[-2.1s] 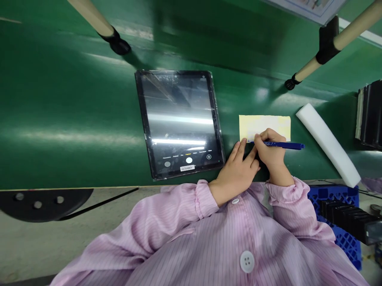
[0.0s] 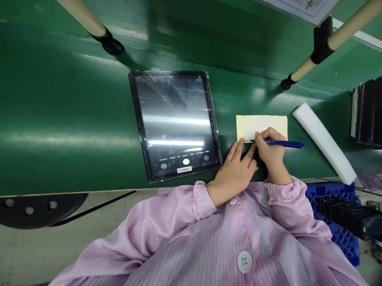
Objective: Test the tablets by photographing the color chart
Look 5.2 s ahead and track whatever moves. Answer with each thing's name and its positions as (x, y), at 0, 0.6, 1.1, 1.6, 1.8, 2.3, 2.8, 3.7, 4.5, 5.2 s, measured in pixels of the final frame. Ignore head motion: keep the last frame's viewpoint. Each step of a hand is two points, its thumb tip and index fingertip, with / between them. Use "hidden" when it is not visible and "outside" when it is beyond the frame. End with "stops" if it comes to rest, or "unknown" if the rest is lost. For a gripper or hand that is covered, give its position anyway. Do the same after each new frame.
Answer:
blue marker pen: (278, 143) (275, 144) (277, 143) (276, 144) (280, 144) (278, 144) (279, 143) (278, 143) (287, 148) (309, 179)
left hand: (255, 167)/(251, 163) (254, 167)/(250, 165) (253, 168)/(251, 165) (254, 167)/(251, 165) (254, 167)/(250, 164) (254, 167)/(250, 165) (254, 167)/(251, 165) (255, 167)/(250, 165) (254, 167)/(251, 164) (258, 182)/(257, 181)
right hand: (256, 132)/(262, 144) (255, 133)/(261, 144) (256, 134)/(263, 145) (257, 133)/(263, 144) (258, 132)/(263, 144) (258, 133)/(264, 144) (258, 133)/(263, 144) (258, 133)/(264, 144) (273, 127)/(269, 136) (301, 161)/(273, 155)

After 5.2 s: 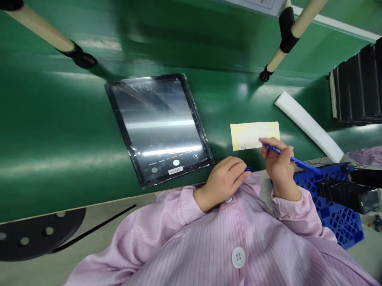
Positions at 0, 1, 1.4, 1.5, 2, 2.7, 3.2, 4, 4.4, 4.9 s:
blue marker pen: (291, 159) (296, 165) hidden hidden hidden hidden hidden hidden hidden hidden
yellow sheet of white labels: (255, 135) (255, 135) (255, 135) (255, 135) (255, 135) (251, 155) (284, 101) (231, 98) (220, 109) (219, 109)
small handwritten sticker: (243, 148) hidden hidden hidden hidden hidden (273, 135) (285, 130) (272, 122) (256, 112)
left hand: (249, 171)/(248, 171) (253, 166)/(246, 183) (250, 169)/(253, 150) (248, 169)/(250, 152) (242, 173)/(250, 164) (247, 164)/(247, 161) (271, 114)/(256, 76) (272, 144)/(282, 123) (258, 141)/(295, 130) (238, 119)/(240, 86)
right hand: (283, 144)/(259, 143) (257, 163)/(235, 160) unknown

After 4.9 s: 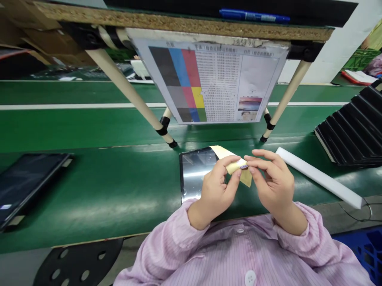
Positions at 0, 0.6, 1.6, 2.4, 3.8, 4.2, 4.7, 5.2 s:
yellow sheet of white labels: (232, 164) (201, 115) hidden hidden hidden hidden hidden hidden
small handwritten sticker: (244, 168) (274, 147) (244, 165) (296, 149) (233, 154) stops
white foam strip: (321, 178) (321, 178) (321, 178) (308, 177) (249, 174) (250, 176) (251, 175) (255, 175)
left hand: (238, 170)/(237, 159) (225, 145)/(220, 129) (120, 65)/(80, 11) (179, 181)/(178, 171) (174, 161)/(176, 157) (178, 151)/(186, 152) stops
right hand: (251, 165)/(245, 166) (276, 148)/(274, 148) (245, 172)/(245, 166) (287, 167)/(294, 150) (237, 175)/(233, 154) stops

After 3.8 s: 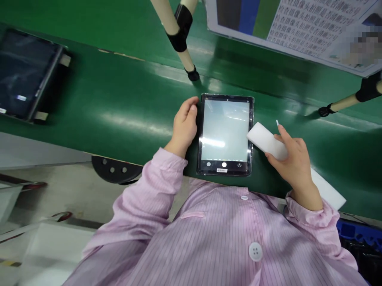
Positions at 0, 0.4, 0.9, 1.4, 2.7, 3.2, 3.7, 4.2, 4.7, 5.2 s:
black tablet with white label: (225, 134) (225, 135) (225, 134) (226, 134) hidden (227, 142) (226, 144) (224, 139) stops
small handwritten sticker: (278, 123) (276, 125) (277, 123) (275, 124) (286, 123) (267, 108) (267, 107) (222, 114) (256, 123) (263, 123)
white foam strip: (297, 166) (294, 166) (293, 163) (296, 164) (312, 181) stops
left hand: (196, 105)/(199, 99) (203, 91)/(211, 95) stops
right hand: (269, 151)/(278, 124) (267, 153)/(276, 128) (268, 152)/(277, 126) (268, 151)/(276, 126) (272, 147)/(285, 125) (255, 122)/(267, 107) (262, 119)/(267, 107) (221, 147)/(222, 117) (249, 151)/(257, 124) (252, 150)/(264, 122)

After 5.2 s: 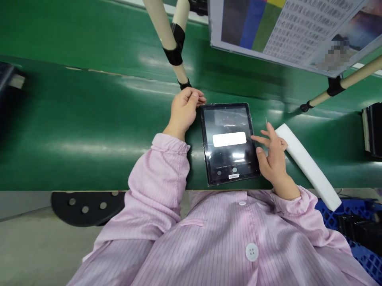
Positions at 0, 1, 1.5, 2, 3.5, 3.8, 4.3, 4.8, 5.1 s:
small handwritten sticker: (266, 122) hidden hidden hidden (280, 124) (263, 109) (270, 104) (247, 116) (260, 124)
white foam strip: (309, 166) (291, 162) (290, 161) (289, 161) (306, 164) stops
left hand: (198, 89)/(202, 96) (211, 109)/(214, 101) (208, 103)/(208, 102) unknown
right hand: (259, 148)/(269, 121) (268, 153)/(264, 133) (267, 153)/(263, 132) (267, 152)/(262, 133) (274, 145)/(277, 127) (251, 132)/(260, 110) (257, 128)/(266, 105) (240, 147)/(245, 114) (254, 151)/(260, 125)

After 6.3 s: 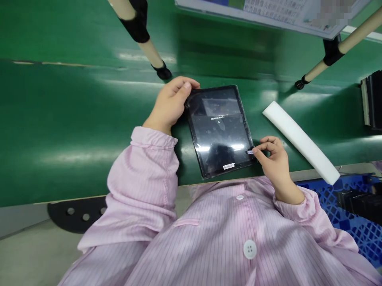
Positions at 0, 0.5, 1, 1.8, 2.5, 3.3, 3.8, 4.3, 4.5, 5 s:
black tablet with white label: (219, 131) (219, 131) (220, 131) (221, 130) (198, 141) hidden outside outside outside outside
small handwritten sticker: (251, 152) (246, 154) (246, 155) (247, 154) (225, 164) outside outside (6, 135) (25, 150) (57, 172)
stack of black tablets: outside outside outside outside outside outside outside outside (6, 148) (36, 161)
left hand: (193, 82)/(199, 88) (195, 84)/(200, 89) (195, 86)/(200, 90) (196, 85)/(198, 86) (182, 162)/(173, 143) unknown
right hand: (254, 148)/(254, 151) (249, 151)/(248, 155) (249, 152)/(247, 154) (262, 169)/(251, 154) (232, 121)/(230, 117) (62, 158)/(56, 121) (33, 155)/(31, 155) outside/(3, 87) outside/(20, 105) (29, 157)/(51, 126)

